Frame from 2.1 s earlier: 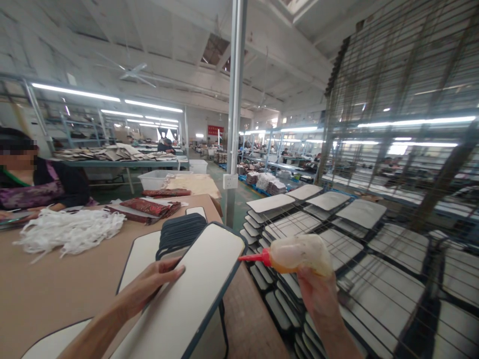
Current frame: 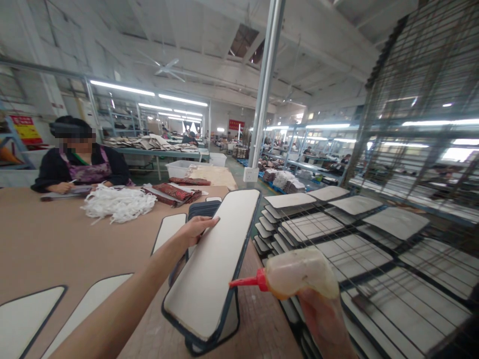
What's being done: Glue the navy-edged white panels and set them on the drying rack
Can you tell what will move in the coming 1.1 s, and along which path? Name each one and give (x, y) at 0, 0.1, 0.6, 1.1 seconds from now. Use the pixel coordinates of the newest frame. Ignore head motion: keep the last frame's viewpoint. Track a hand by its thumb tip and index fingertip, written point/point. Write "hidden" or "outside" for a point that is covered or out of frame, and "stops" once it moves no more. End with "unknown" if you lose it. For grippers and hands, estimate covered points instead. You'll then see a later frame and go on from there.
glue bottle with red nozzle: (294, 274) (295, 276) (293, 287) (301, 237)
navy-edged white panel: (213, 264) (214, 263) (213, 254) (221, 260)
right hand: (301, 284)/(305, 256) (301, 287)/(305, 256) (297, 301)/(300, 265) (304, 244)/(312, 230)

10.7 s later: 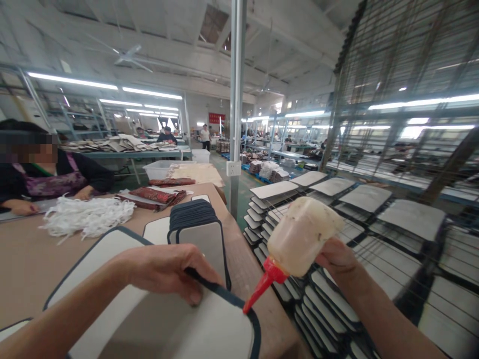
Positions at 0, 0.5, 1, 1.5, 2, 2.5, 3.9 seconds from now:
glue bottle with red nozzle: (301, 239) (306, 242) (302, 241) (296, 246) (297, 249) (299, 252) (289, 239)
navy-edged white panel: (150, 314) (137, 321) (133, 315) (132, 312) (142, 304) (147, 299) (180, 277)
left hand: (210, 312)/(224, 308) (201, 305)/(214, 302) (188, 275)/(204, 278) (186, 260)/(207, 259) (189, 249)/(208, 245) (186, 244)/(203, 237) (185, 235)/(192, 228)
right hand: (303, 244)/(300, 219) (307, 251)/(305, 227) (302, 249)/(303, 228) (295, 254)/(297, 236) (297, 261)/(297, 245) (301, 261)/(294, 240) (291, 247)/(300, 225)

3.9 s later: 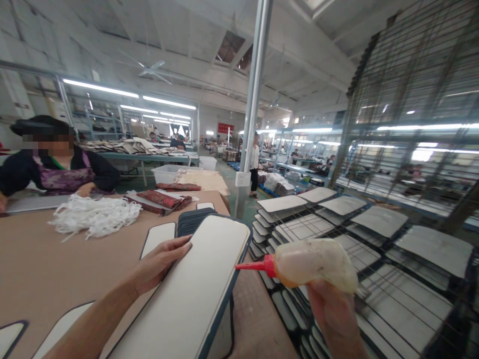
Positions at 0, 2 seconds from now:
glue bottle with red nozzle: (308, 263) (303, 295)
navy-edged white panel: (187, 294) (189, 283)
left hand: (197, 247)/(202, 239) (200, 216)/(203, 215)
right hand: (312, 273)/(320, 248) (302, 309)/(299, 274)

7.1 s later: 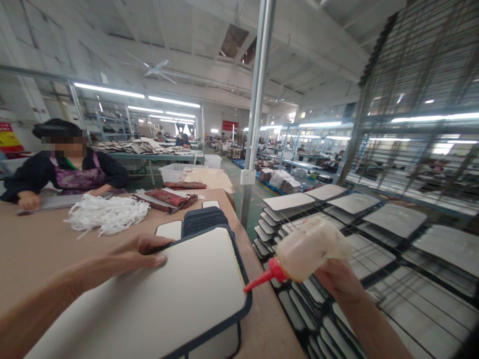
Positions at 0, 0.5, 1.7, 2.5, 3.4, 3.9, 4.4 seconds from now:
glue bottle with red nozzle: (307, 250) (314, 252) (298, 263) (294, 271) (294, 287) (295, 295) (291, 239)
navy-edged white panel: (146, 304) (174, 290) (185, 289) (183, 292) (186, 285) (188, 271) (190, 254)
left hand: (173, 258)/(183, 245) (180, 258)/(190, 250) (191, 254)/(196, 250) (197, 246)/(199, 249) (200, 226)/(198, 230) (197, 221)/(195, 224) (186, 214)/(188, 215)
right hand: (312, 259)/(306, 226) (319, 259)/(325, 236) (301, 270)/(311, 243) (298, 279)/(298, 254) (297, 299)/(295, 270) (297, 313)/(292, 287) (298, 247)/(300, 217)

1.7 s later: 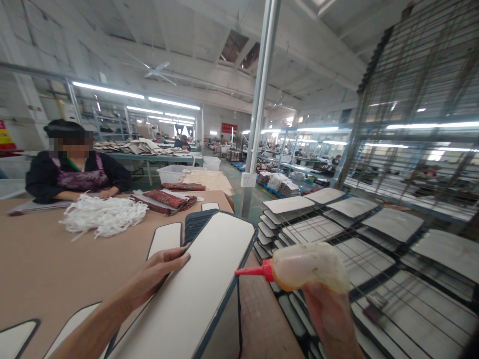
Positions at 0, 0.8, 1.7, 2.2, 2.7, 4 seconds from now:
glue bottle with red nozzle: (305, 267) (300, 276) (301, 293) (302, 300) (298, 244) (298, 231)
navy-edged white panel: (189, 294) (188, 297) (189, 291) (191, 275) (193, 258) (218, 275)
left hand: (195, 258)/(199, 253) (202, 250)/(203, 253) (204, 229)/(202, 233) (201, 223)/(199, 227) (190, 217)/(191, 218) (218, 250)/(220, 232)
right hand: (308, 275)/(316, 247) (305, 284)/(304, 259) (305, 305)/(301, 275) (305, 319)/(299, 292) (307, 252)/(306, 221) (297, 239)/(313, 227)

